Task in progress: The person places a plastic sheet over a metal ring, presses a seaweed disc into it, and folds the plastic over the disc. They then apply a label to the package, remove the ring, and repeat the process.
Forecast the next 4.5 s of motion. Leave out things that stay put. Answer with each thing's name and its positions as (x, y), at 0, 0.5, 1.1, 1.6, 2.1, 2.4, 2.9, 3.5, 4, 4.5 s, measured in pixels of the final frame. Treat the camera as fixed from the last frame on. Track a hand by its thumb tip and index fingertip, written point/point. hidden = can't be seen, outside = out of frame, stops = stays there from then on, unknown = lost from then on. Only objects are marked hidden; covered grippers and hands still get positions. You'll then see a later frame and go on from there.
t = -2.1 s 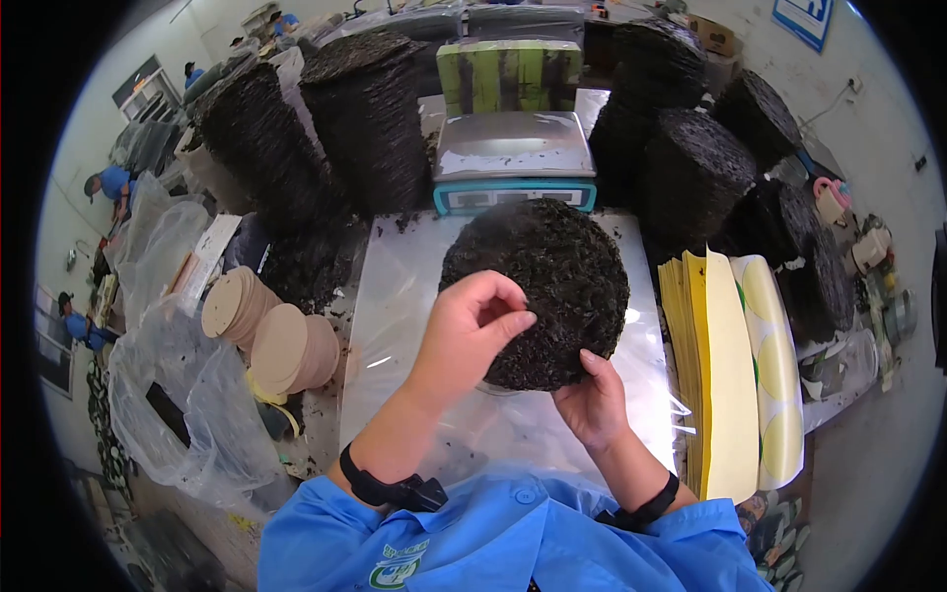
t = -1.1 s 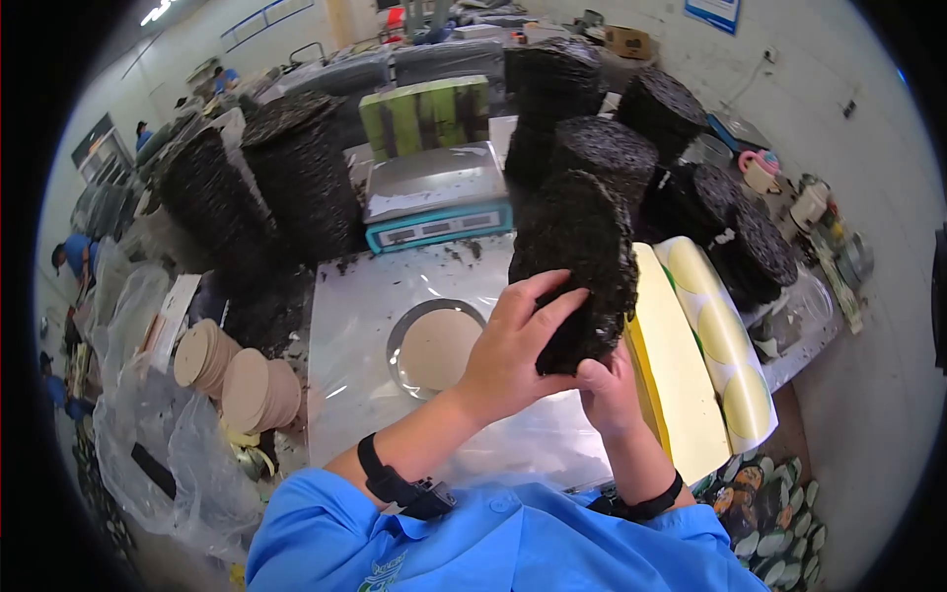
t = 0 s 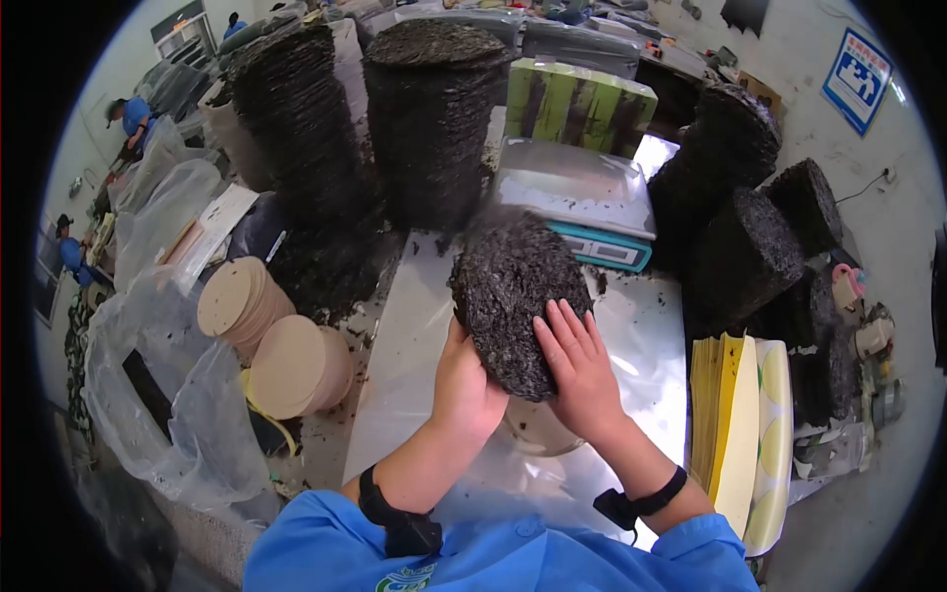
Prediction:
dark round seaweed disc: (521, 303) (590, 197) (579, 198) (595, 151) (552, 403) (545, 393) (548, 404) hidden hidden hidden
dark round seaweed disc: hidden hidden hidden (583, 198) (583, 198) (583, 198) (578, 192) (538, 404) (540, 406) (549, 408)
left hand: (474, 311)/(480, 282) (430, 327)/(442, 303) (393, 355)/(405, 326) (382, 365)/(396, 338) (518, 439)/(533, 368) (511, 421)/(542, 350) (530, 481)/(527, 460) (504, 360)/(513, 335) (506, 375)/(510, 336) (427, 399)/(396, 355)
right hand: (553, 374)/(541, 316) (608, 257)/(602, 199) (606, 245)/(601, 182) (645, 206)/(623, 166) (577, 470)/(557, 429) (561, 429)/(560, 372) (583, 232)/(576, 196) (573, 457)/(547, 437) (502, 444)/(511, 382) (508, 436)/(513, 383)

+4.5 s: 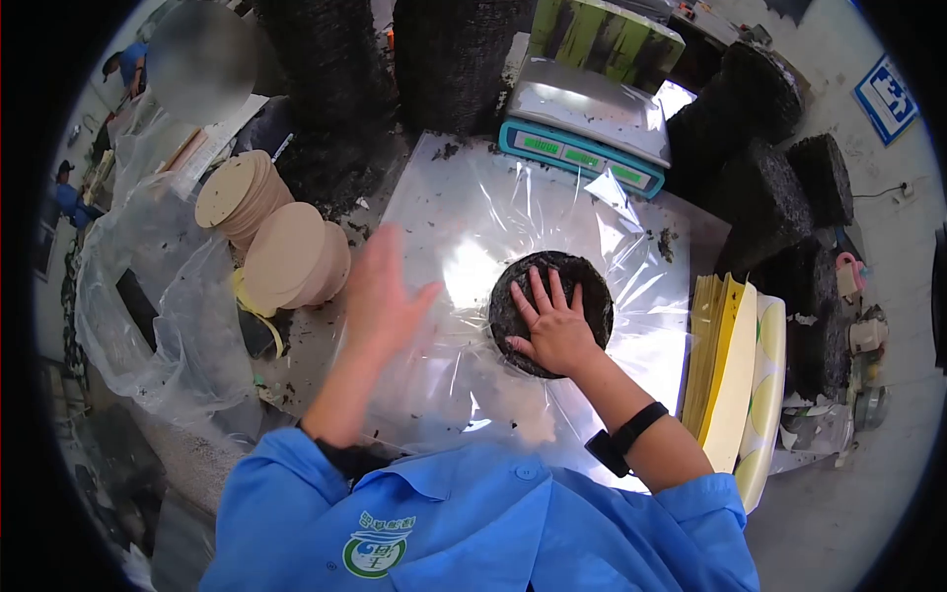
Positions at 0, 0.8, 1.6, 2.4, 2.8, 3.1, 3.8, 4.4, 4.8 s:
dark round seaweed disc: (550, 314) (556, 345) (538, 346) (540, 344) stops
clear plastic sheet: (545, 314) (564, 331) (580, 359) (576, 344) (550, 341) (524, 344) (535, 339) stops
left hand: (426, 289)/(399, 239) (553, 371)/(573, 303) (562, 365)/(568, 332) (561, 367)/(566, 316) (548, 343)/(563, 326) (559, 360)/(551, 316) (545, 363)/(544, 326) stops
right hand: (505, 339)/(516, 283) (513, 372)/(504, 325) (629, 420)/(652, 391) (576, 432)/(587, 397) (567, 336)/(560, 281) (553, 333)/(542, 307) (557, 336)/(552, 296) (774, 453)/(771, 451) (788, 464)/(784, 452)

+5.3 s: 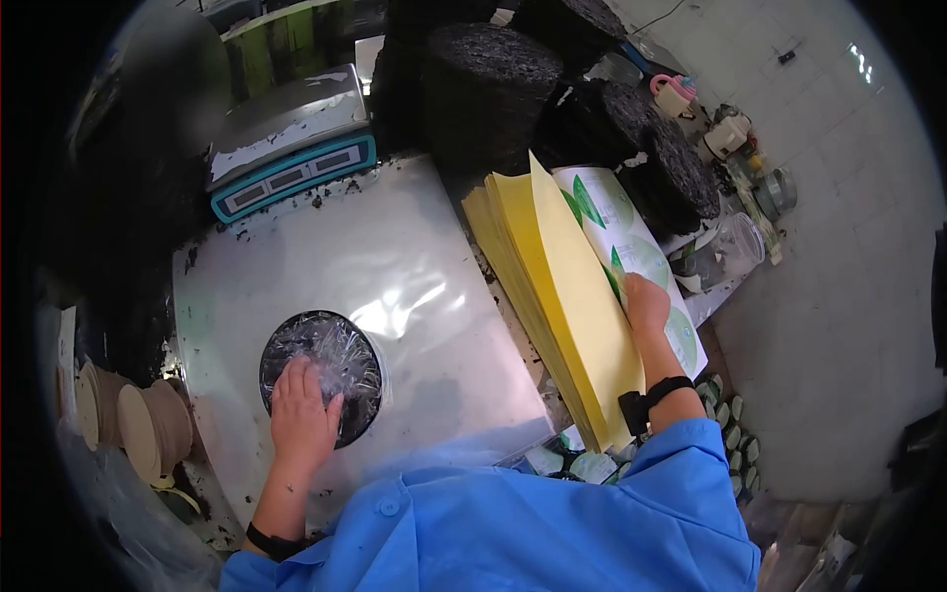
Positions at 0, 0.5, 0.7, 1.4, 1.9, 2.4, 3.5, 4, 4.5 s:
metal ring mold: (323, 379) (323, 379) (323, 379) (323, 379) (323, 379) (323, 377) (497, 440) (475, 316) (429, 312)
clear plastic sheet: (324, 373) (322, 375) (319, 376) (299, 384) (310, 379) (310, 379) (317, 392) hidden hidden
round green and white label: (642, 269) (741, 229) (664, 172) (297, 392) (278, 388) (294, 387) (305, 401) hidden hidden
left hand: (335, 399)/(311, 367) (336, 398)/(311, 365) (338, 399)/(314, 364) (296, 374)/(312, 345) (311, 392)/(294, 345) (316, 436)/(304, 398) (271, 389)/(275, 363) (368, 479)/(362, 441) (345, 443)/(342, 438)
right hand: (628, 280)/(635, 279) (770, 213)/(768, 221) (682, 218)/(673, 189) (290, 396)/(288, 327) (283, 413)/(278, 338) (290, 404)/(278, 343) (345, 429)/(305, 388) (448, 382)/(463, 363) (434, 377)/(443, 368)

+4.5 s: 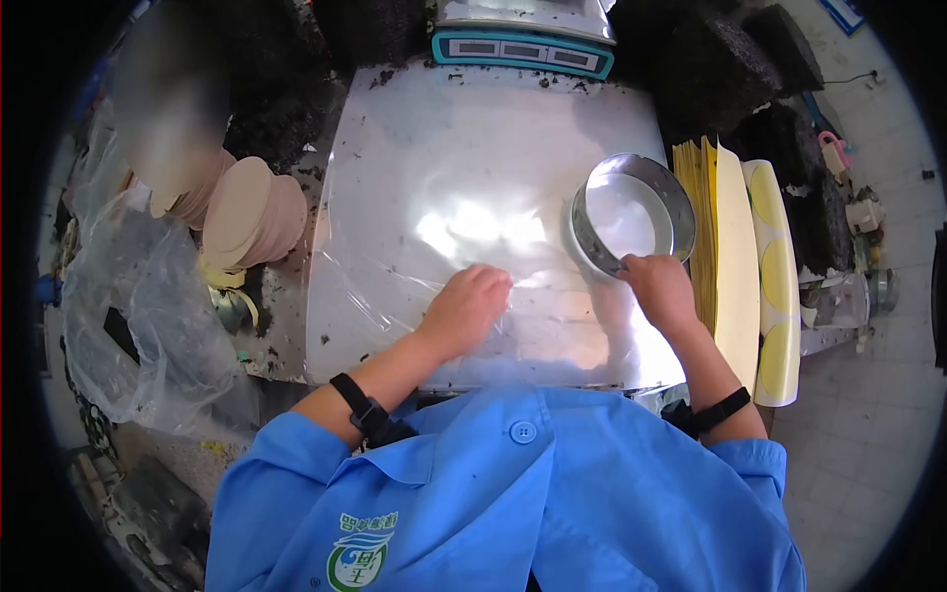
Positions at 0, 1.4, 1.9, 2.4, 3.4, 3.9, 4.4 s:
dark round seaweed disc: hidden (729, 32) (789, 18) outside (548, 19) stops
dark round seaweed disc: hidden hidden hidden (730, 19) (780, 6) outside outside
metal ring mold: (633, 216) (513, 190) stops
clear plastic sheet: (481, 259) (508, 204) stops
round cardboard disc: (237, 210) (229, 208) (236, 208) (517, 177) (518, 189) stops
left hand: (503, 299)/(499, 294) (275, 224)/(241, 190) (248, 226)/(231, 202) (508, 206)/(529, 177) (527, 233)/(530, 187) stops
right hand: (627, 270)/(637, 266) (730, 66)/(741, 42) (799, 53)/(803, 39) (601, 18)/outside (794, 43)/(799, 39) (593, 3)/outside outside

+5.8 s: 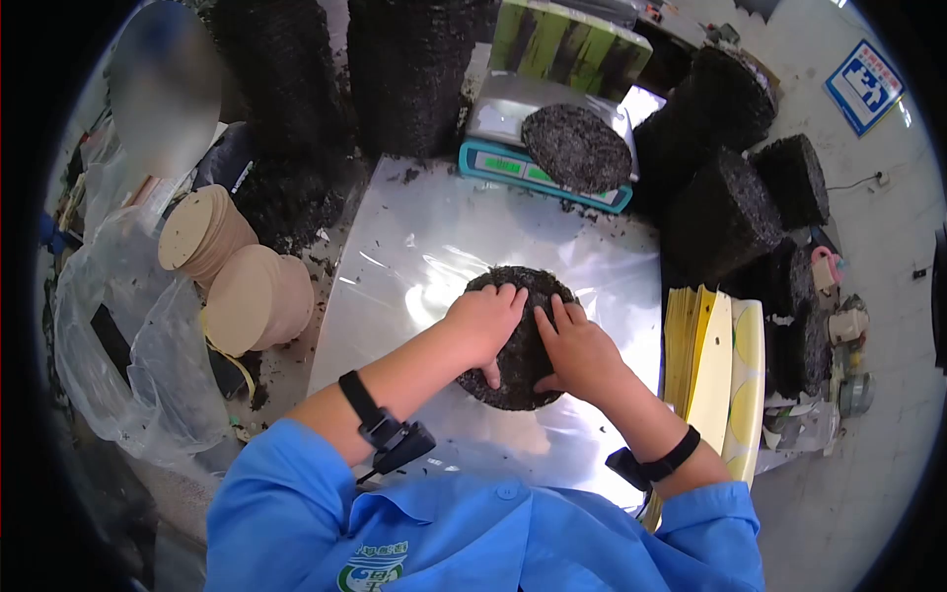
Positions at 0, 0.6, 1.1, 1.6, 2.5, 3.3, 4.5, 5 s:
dark round seaweed disc: (576, 147) (577, 144) (562, 169) (585, 145) (517, 334) (520, 340) (517, 388) (515, 387)
clear plastic sheet: (506, 333) (506, 333) (506, 333) (506, 333) (506, 333) (506, 333) (567, 357) (559, 364)
left hand: (488, 380)/(517, 291) (502, 405)/(487, 385) (492, 365)/(491, 341) (489, 353)/(492, 328) (470, 316)/(478, 278) (467, 306)/(465, 261) (522, 408)/(532, 385) (522, 423)/(536, 383)
right hand: (542, 389)/(543, 311) (571, 196)/(570, 153) (561, 229)/(575, 169) (593, 186)/(590, 136) (537, 402)/(509, 353) (477, 378)/(481, 317) (624, 426)/(644, 387) (534, 465)/(534, 429)

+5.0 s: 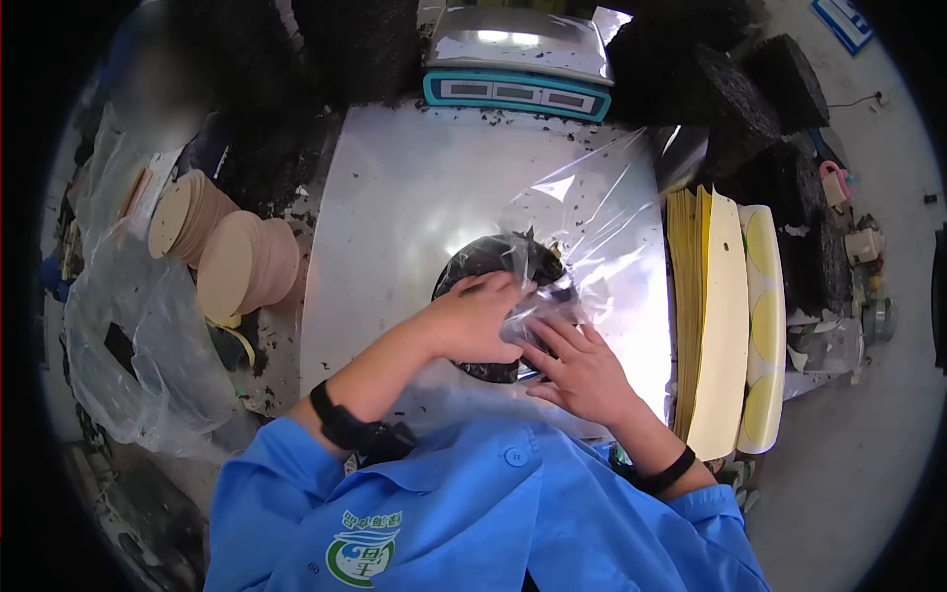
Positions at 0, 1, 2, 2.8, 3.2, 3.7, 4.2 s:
clear plastic sheet: (555, 281) (484, 299) (494, 296) (498, 298) (498, 299) (500, 298) (478, 287)
round green and white label: hidden hidden hidden (769, 399) (767, 399) (788, 410) (526, 297)
left hand: (515, 342)/(525, 297) (506, 333)/(474, 268) (500, 352)/(494, 300) (494, 343)/(495, 295) (494, 342)/(495, 295) (501, 344)/(495, 296) (495, 335)/(487, 295)
right hand: (533, 390)/(527, 348) (490, 309)/(473, 280) (741, 340)/(775, 310) (743, 417)/(760, 409) (745, 412)/(752, 407) (796, 433)/(795, 432) (537, 354)/(514, 333)

